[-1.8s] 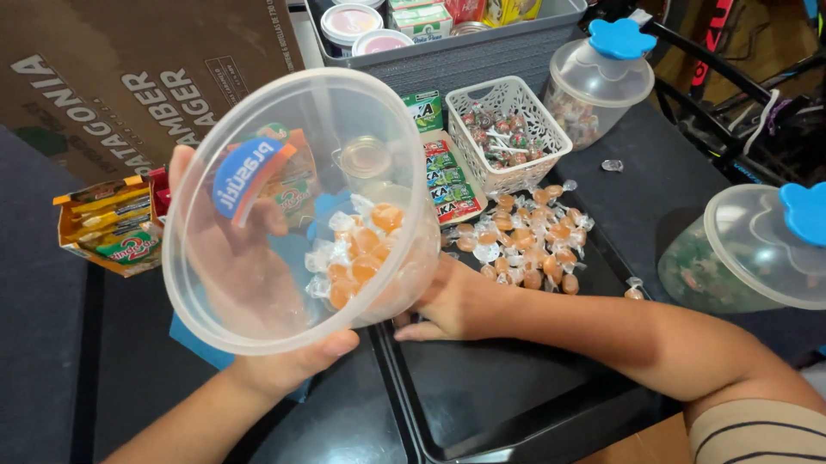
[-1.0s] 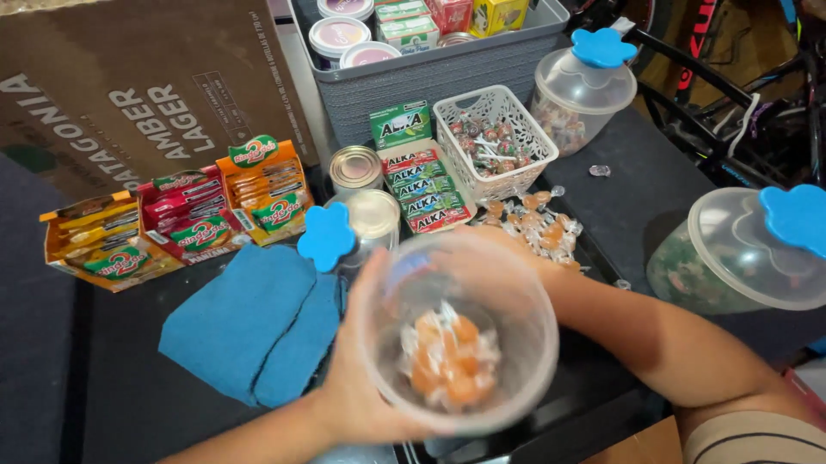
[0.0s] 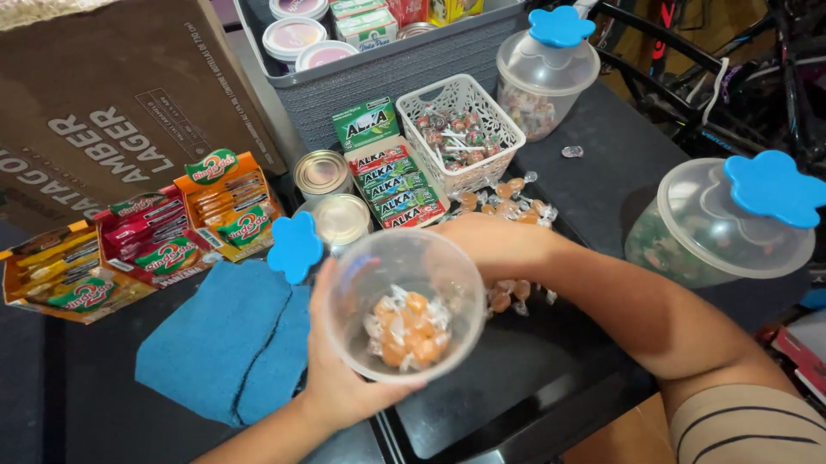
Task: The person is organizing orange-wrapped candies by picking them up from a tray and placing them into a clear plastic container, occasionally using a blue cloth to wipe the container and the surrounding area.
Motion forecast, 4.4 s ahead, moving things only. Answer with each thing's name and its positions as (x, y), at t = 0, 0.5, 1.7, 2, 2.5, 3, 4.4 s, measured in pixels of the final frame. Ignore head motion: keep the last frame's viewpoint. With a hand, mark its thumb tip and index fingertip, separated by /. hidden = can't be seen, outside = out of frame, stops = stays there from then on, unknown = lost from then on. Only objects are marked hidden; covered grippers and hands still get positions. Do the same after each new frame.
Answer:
left hand: (418, 382)/(331, 263) (425, 363)/(336, 256) (421, 365)/(332, 258) stops
right hand: (436, 290)/(449, 278) (450, 291)/(453, 275) (422, 260)/(436, 255) (436, 256)/(431, 246) (435, 199)/(431, 189) (412, 270)/(420, 263) (438, 234)/(441, 234)

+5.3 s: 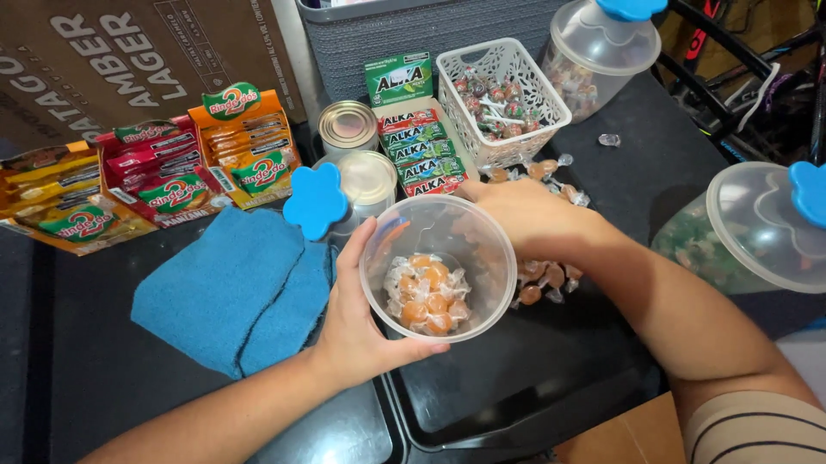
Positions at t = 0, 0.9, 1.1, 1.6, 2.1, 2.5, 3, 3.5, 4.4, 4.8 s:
right hand: (463, 257)/(455, 236) (469, 235)/(470, 217) (461, 235)/(470, 224) (483, 158)/(469, 156) (461, 256)/(465, 251) (480, 181)/(480, 169) (478, 279)/(480, 263) (475, 266)/(480, 251) (480, 190)/(472, 190) (480, 245)/(508, 245)

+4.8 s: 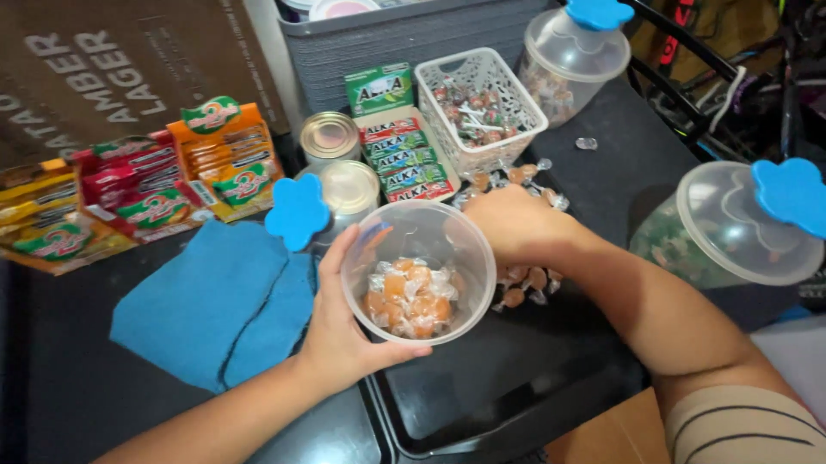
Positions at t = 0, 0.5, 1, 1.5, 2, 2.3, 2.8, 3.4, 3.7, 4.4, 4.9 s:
clear plastic container: (417, 275) (417, 273) (417, 276) (417, 274) (428, 281) (435, 285) (423, 285) (419, 279) stops
left hand: (424, 347)/(355, 226) (425, 346)/(356, 224) (426, 349)/(355, 229) (427, 349)/(355, 229) (431, 369)/(361, 223) (445, 365)/(380, 241) (436, 355)/(367, 252) (430, 351)/(362, 241) stops
right hand: (462, 251)/(490, 249) (472, 173)/(473, 169) (471, 307)/(441, 263) (469, 198)/(475, 195) (483, 218)/(482, 217) (476, 229)/(487, 223) (465, 189)/(446, 167) (457, 242)/(470, 241) (456, 212)/(449, 188) (485, 204)/(478, 200) (472, 212)/(473, 211)

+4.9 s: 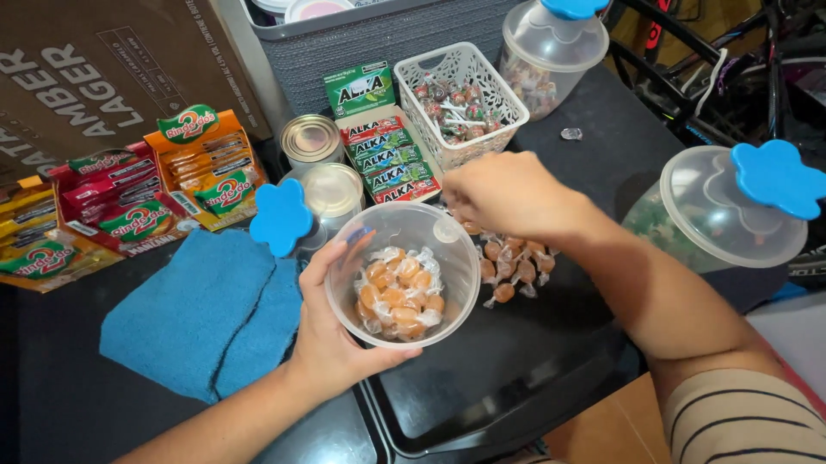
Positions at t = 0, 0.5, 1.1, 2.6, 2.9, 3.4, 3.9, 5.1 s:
right hand: (458, 208)/(459, 207) (454, 218)/(455, 201) (454, 204)/(455, 201) (475, 208)/(472, 207) (438, 212)/(439, 196) (454, 230)/(459, 222) (435, 202)/(443, 192) (466, 216)/(471, 192)

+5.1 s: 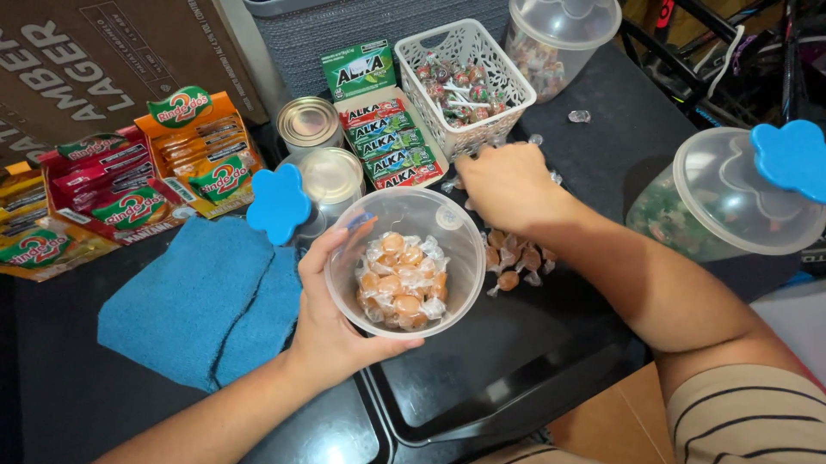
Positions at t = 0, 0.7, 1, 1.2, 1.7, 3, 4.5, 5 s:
orange wrapped candy: hidden hidden (481, 188) (467, 171) hidden hidden hidden hidden
orange wrapped candy: (598, 254) (598, 254) (598, 254) (598, 254) (598, 254) (598, 254) (492, 257) hidden
pile of orange wrapped candies: (516, 246) (516, 246) (516, 246) (516, 246) (516, 246) (516, 246) (516, 246) (506, 205)
left hand: (417, 341)/(346, 233) (418, 340)/(347, 232) (416, 338)/(347, 230) (417, 338)/(346, 230) (419, 340)/(347, 233) (419, 340)/(349, 233) (421, 343)/(350, 207) (427, 342)/(353, 206)
right hand: (469, 202)/(474, 177) (451, 255)/(443, 230) (489, 194)/(474, 202) (470, 185)/(453, 166) (420, 225)/(418, 210) (462, 197)/(453, 186) (534, 256)/(517, 246) (482, 281)/(498, 181)

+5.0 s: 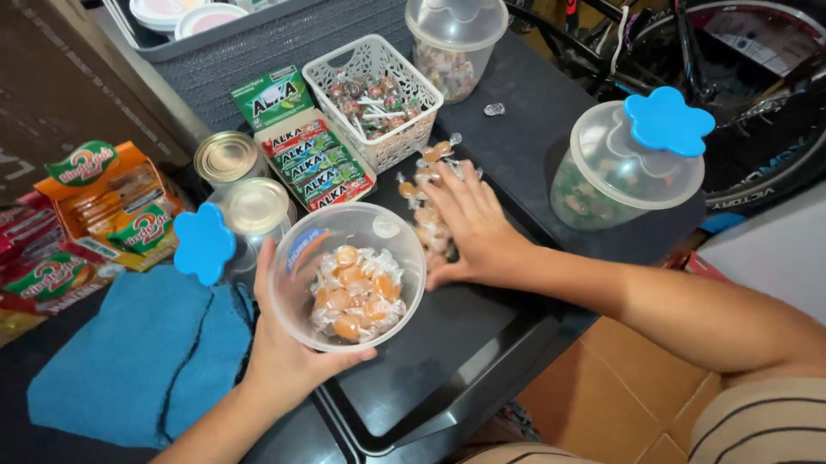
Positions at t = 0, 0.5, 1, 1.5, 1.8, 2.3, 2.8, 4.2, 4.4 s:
orange wrapped candy: hidden hidden hidden hidden (397, 178) (350, 229) hidden hidden hidden
orange wrapped candy: hidden hidden hidden hidden hidden hidden hidden (377, 174) (370, 240)
pile of orange wrapped candies: (436, 206) (422, 197) (437, 232) stops
left hand: (369, 354)/(269, 236) (369, 356)/(271, 239) (370, 345)/(256, 239) (369, 344)/(259, 244) (373, 343)/(257, 240) (370, 340)/(252, 256) stops
right hand: (429, 283)/(425, 184) (406, 225)/(407, 174) (441, 208)/(416, 204) (429, 210)/(430, 208) (415, 190)/(422, 173) (370, 233)/(333, 209) (379, 266)/(384, 256) (383, 194)/(375, 177) (371, 196)/(364, 188)

